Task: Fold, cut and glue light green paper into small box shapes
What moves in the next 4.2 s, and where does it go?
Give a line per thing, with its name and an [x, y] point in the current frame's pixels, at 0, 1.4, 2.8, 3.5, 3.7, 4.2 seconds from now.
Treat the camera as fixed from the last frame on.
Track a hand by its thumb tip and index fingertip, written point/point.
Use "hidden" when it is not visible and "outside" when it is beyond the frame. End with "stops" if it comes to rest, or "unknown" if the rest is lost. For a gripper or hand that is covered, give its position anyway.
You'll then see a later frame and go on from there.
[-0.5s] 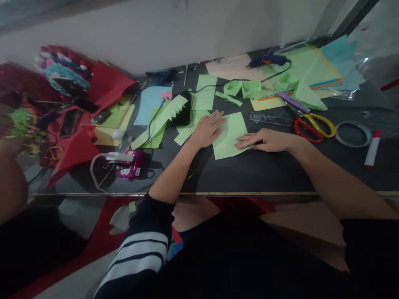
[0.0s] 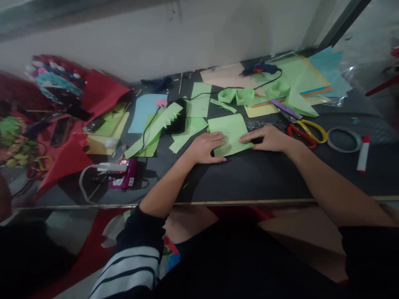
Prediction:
light green square paper sheet: [229, 135] [230, 136] [232, 143] [232, 146] [230, 148] [228, 147]
left hand: [226, 161]/[225, 144] [224, 158]/[228, 145] [224, 143]/[220, 125] [222, 138]/[216, 119] [221, 139]/[220, 126] [217, 125]/[214, 126]
right hand: [248, 146]/[236, 144] [250, 147]/[244, 148] [230, 135]/[229, 121] [239, 134]/[244, 100] [236, 132]/[242, 102] [238, 129]/[242, 109]

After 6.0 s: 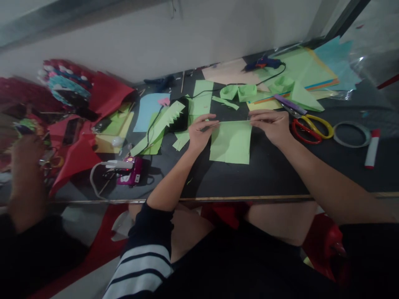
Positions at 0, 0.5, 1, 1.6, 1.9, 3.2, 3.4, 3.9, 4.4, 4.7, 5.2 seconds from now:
light green square paper sheet: [231, 140] [232, 129] [235, 124] [225, 128] [226, 130] [229, 132] [230, 132] [230, 131] [235, 138] [236, 142] [233, 138]
left hand: [217, 123]/[217, 123] [214, 128]/[215, 136] [220, 123]/[216, 130] [215, 123]/[215, 125] [214, 124]/[214, 129] [215, 151]/[223, 140] [219, 153]/[221, 149] [226, 152]/[233, 144] [224, 158]/[237, 146] [225, 155]/[228, 126] [221, 153]/[230, 140]
right hand: [243, 121]/[247, 122] [248, 118]/[250, 117] [259, 112]/[259, 108] [242, 134]/[232, 126] [242, 136]/[230, 137] [247, 147]/[232, 144] [250, 146]/[233, 145] [247, 150]/[230, 146] [247, 134]/[236, 127] [234, 134]/[224, 121] [231, 147]/[222, 133]

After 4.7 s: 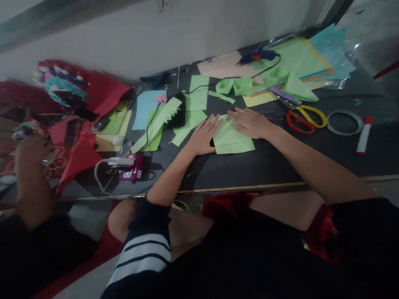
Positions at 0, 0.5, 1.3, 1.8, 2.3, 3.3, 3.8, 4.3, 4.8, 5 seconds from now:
light green square paper sheet: [233, 135] [230, 132] [231, 127] [230, 125] [229, 125] [228, 125] [227, 125] [223, 125] [247, 117] [254, 115]
left hand: [223, 148]/[224, 120] [218, 147]/[228, 134] [224, 147]/[223, 147] [222, 140]/[217, 149] [220, 138]/[211, 147] [218, 139]/[210, 145] [227, 164]/[230, 139] [234, 165]/[230, 138] [232, 164]/[226, 143] [230, 153]/[223, 145]
right hand: [231, 127]/[221, 115] [228, 140]/[219, 127] [235, 137]/[232, 140] [241, 136]/[250, 139] [238, 139]/[240, 134] [236, 133]/[242, 128] [242, 128]/[242, 122] [226, 151]/[221, 135] [254, 142]/[252, 126] [259, 143]/[259, 126]

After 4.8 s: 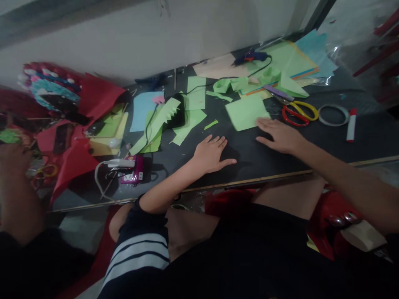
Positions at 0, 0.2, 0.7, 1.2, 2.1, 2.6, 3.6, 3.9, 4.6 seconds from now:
light green square paper sheet: [247, 112] [254, 111] [227, 121] [231, 124] [225, 122] [224, 121] [229, 120] [230, 120] [227, 122]
left hand: [235, 160]/[226, 141] [232, 150]/[224, 142] [227, 149]/[228, 139] [177, 47]/[186, 72] [215, 119]/[215, 112] [234, 128]/[236, 129] [222, 116]/[225, 104] [219, 111]/[217, 99] [213, 112]/[211, 99]
right hand: [254, 138]/[249, 123] [258, 139]/[257, 123] [245, 137]/[242, 125] [180, 163]/[174, 169] [221, 114]/[218, 103] [234, 106]/[225, 92] [230, 105]/[222, 95] [232, 99]/[222, 93] [231, 107]/[221, 99]

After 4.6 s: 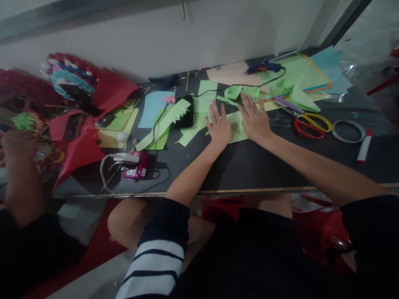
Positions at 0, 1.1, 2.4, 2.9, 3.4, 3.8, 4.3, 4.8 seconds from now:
light green square paper sheet: [234, 128] [228, 121] [238, 117] [236, 119] [236, 118] [235, 110] [240, 110] [254, 134]
left hand: [222, 117]/[221, 104] [235, 129]/[230, 134] [232, 122]/[231, 123] [238, 126]/[237, 127] [234, 124]/[237, 125] [229, 121]/[230, 119] [225, 109]/[219, 103] [205, 95]/[235, 120]
right hand: [241, 114]/[231, 105] [238, 129]/[235, 131] [266, 104]/[265, 109] [241, 121]/[242, 125] [248, 114]/[248, 118] [254, 109]/[258, 116] [252, 106]/[255, 115] [247, 121]/[249, 126]

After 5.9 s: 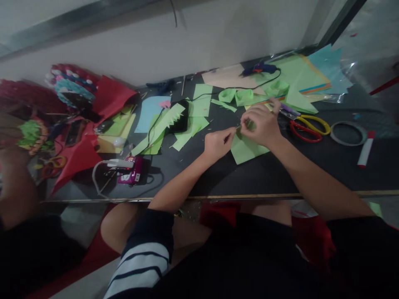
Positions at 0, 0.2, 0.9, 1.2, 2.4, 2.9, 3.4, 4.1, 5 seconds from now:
light green square paper sheet: [247, 145] [245, 138] [245, 138] [245, 138] [243, 140] [243, 139] [240, 127] [235, 123] [234, 131]
left hand: [232, 132]/[236, 136] [227, 127]/[232, 128] [231, 129]/[233, 127] [229, 129]/[233, 127] [229, 130]/[233, 128] [229, 129]/[232, 129] [219, 115]/[220, 120] [209, 111]/[207, 128] [221, 115]/[216, 123]

